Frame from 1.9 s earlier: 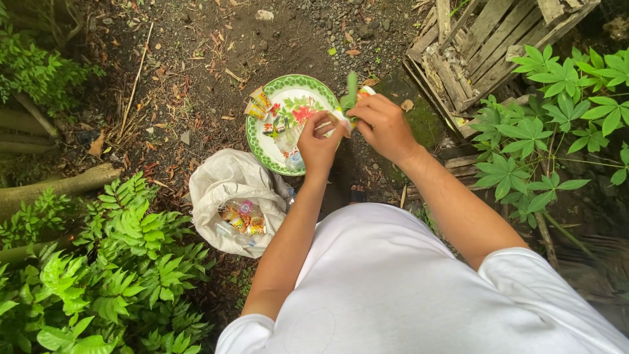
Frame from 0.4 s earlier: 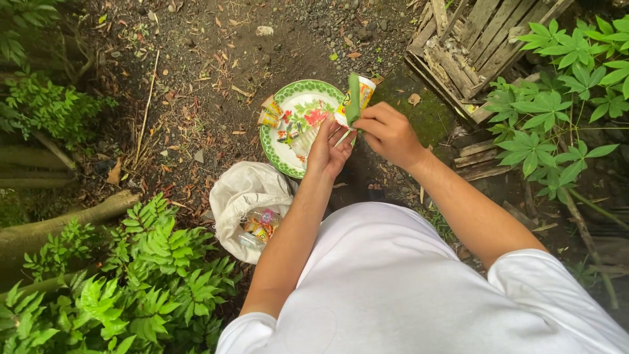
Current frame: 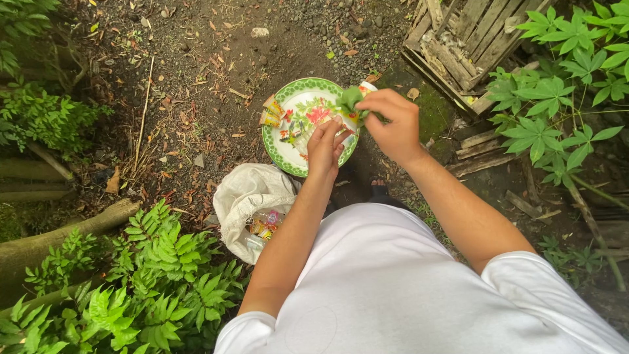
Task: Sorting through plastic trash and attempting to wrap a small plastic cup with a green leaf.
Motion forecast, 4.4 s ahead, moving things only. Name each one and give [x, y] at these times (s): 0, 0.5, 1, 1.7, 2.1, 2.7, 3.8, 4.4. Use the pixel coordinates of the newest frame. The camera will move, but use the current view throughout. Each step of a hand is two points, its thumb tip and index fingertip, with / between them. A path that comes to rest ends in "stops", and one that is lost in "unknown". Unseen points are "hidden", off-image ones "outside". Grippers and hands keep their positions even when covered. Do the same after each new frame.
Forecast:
green leaf sprig: [352, 100] [332, 111] [336, 108] [336, 109] [330, 113] [328, 108] [323, 104] [326, 101]
yellow and white plastic cup: [357, 104] [339, 124] [338, 123] [334, 125] [335, 119] [336, 118] [331, 112] [322, 113]
left hand: [336, 120]/[338, 121] [325, 134]/[321, 130] [328, 137]/[318, 128] [322, 135]/[316, 128] [314, 133]/[317, 134] [315, 131]/[318, 132] [305, 128]/[322, 129] [322, 136]/[298, 118]
right hand: [369, 115]/[359, 109] [351, 119]/[342, 111] [353, 125]/[346, 117] [353, 120]/[347, 112] [346, 126]/[338, 120] [349, 122]/[342, 115] [348, 116]/[339, 109] [344, 116]/[335, 109]

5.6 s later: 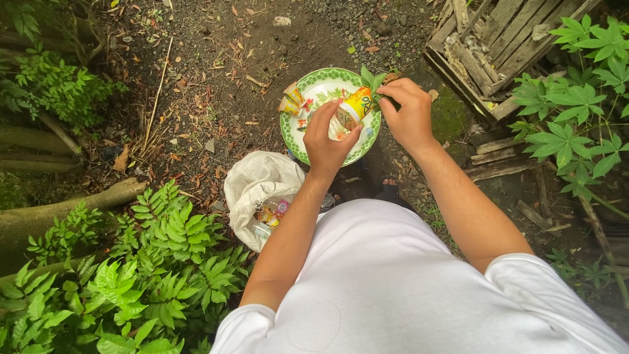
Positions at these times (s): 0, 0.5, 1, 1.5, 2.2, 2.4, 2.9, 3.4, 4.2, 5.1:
green leaf sprig: [372, 84] [367, 89] [359, 94] [371, 87] [387, 68] [398, 64] [390, 71] [382, 61] [405, 53] [366, 80]
yellow and white plastic cup: [360, 103] [356, 97] [357, 95] [361, 93] [381, 79] [383, 78] [388, 75] [384, 79] [397, 79] [367, 90]
left hand: [358, 126]/[337, 102] [354, 121]/[333, 101] [338, 113]/[335, 108] [333, 106]/[344, 104] [365, 101]/[352, 90] [377, 102]/[354, 86] [391, 105]/[361, 88] [390, 106]/[359, 92] [401, 104]/[374, 82] [369, 117]/[344, 91]
right hand: [382, 100]/[380, 89] [382, 99]/[378, 93] [372, 113]/[367, 108] [385, 96]/[383, 89] [410, 80]/[405, 73] [415, 77]/[412, 69] [406, 78]/[400, 74] [398, 74]/[395, 68] [423, 59]/[420, 52] [378, 98]/[372, 95]

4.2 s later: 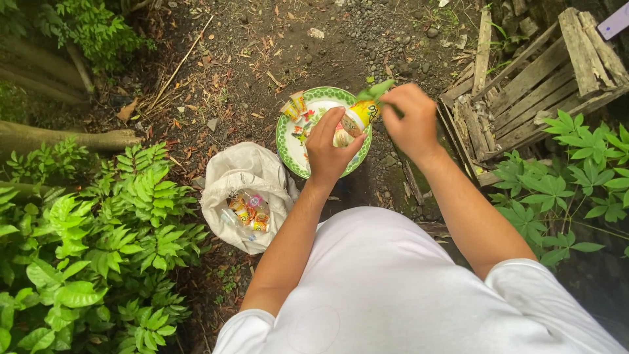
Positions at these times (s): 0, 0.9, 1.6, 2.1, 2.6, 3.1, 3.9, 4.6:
green leaf sprig: [375, 92] [335, 105] [342, 116] [334, 117] [324, 126] [350, 123] [350, 121] [388, 117]
yellow and white plastic cup: [364, 112] [334, 113] [336, 125] [317, 133] [309, 140] [327, 142] [358, 116] [385, 115]
left hand: [363, 135]/[341, 108] [332, 138]/[313, 108] [328, 148]/[315, 115] [313, 155]/[302, 124] [308, 159]/[300, 129] [321, 162]/[316, 132] [331, 126]/[337, 125] [355, 121]/[365, 125]
right hand: [390, 103]/[388, 95] [342, 123]/[336, 119] [346, 139]/[342, 131] [342, 132]/[340, 124] [327, 140]/[323, 133] [352, 135]/[351, 127] [362, 138]/[357, 132] [393, 137]/[390, 130]

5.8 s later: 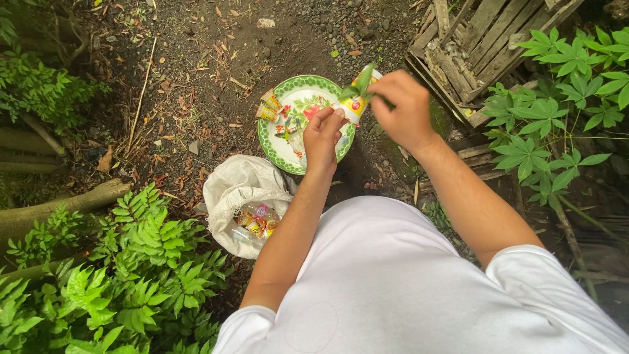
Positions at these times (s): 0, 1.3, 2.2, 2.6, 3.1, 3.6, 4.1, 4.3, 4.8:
green leaf sprig: [361, 87] [332, 102] [299, 127] [294, 121] [289, 110] [285, 111] [303, 136] [312, 141] [342, 166]
yellow and white plastic cup: [359, 94] [322, 114] [268, 159] [277, 140] [273, 130] [267, 127] stops
left hand: [338, 112]/[335, 107] [316, 132]/[295, 110] [266, 163]/[250, 149] [272, 143]/[260, 130] [269, 132]/[256, 120] [263, 129]/[252, 123] [273, 161]/[269, 153] [258, 162]/[252, 155] [299, 186]/[291, 176]
right hand: [378, 93]/[373, 84] [348, 109]/[345, 101] [306, 132]/[303, 126] [300, 123]/[299, 117] [294, 114]/[291, 108] [291, 113]/[289, 108] [309, 137]/[309, 130] [321, 144]/[319, 137] [349, 162]/[345, 154]

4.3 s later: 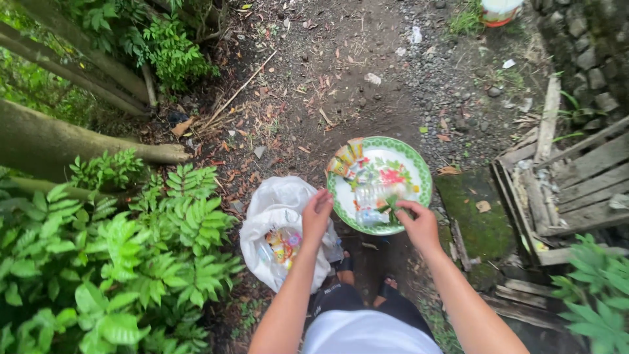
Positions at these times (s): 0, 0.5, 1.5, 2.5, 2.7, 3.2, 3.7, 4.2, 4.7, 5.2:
green leaf sprig: [391, 207] [418, 248] [324, 281] [295, 350] outside [292, 321] [292, 270] [296, 257] [305, 261] [309, 263]
left hand: [330, 200]/[327, 191] [364, 246]/[360, 231] [232, 297]/[229, 281] [243, 351]/[239, 332] outside/[244, 337] [262, 322]/[257, 307] [289, 283]/[288, 268] [294, 273]/[295, 272] [298, 267]/[297, 266] [292, 266]/[293, 263]
right hand: [399, 215]/[399, 206] [428, 249]/[427, 239] [331, 281]/[329, 273] [301, 348]/[298, 339] outside/[305, 345] [300, 322]/[299, 314] [298, 273]/[297, 267] [301, 260]/[300, 255] [310, 264]/[309, 259] [314, 266]/[313, 261]

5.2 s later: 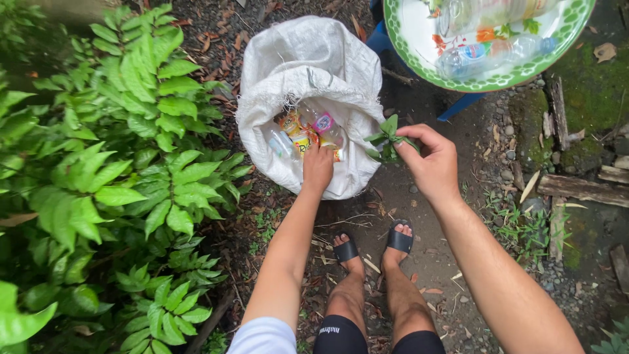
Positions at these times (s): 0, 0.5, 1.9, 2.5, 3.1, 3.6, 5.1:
green leaf sprig: [387, 140] [449, 178] outside hidden hidden hidden hidden
yellow and white plastic cup: [329, 153] [340, 168] outside outside outside outside outside
left hand: [327, 160]/[327, 155] [331, 179]/[331, 168] outside outside outside outside outside
right hand: [397, 145]/[396, 135] [472, 182]/[475, 164] outside unknown

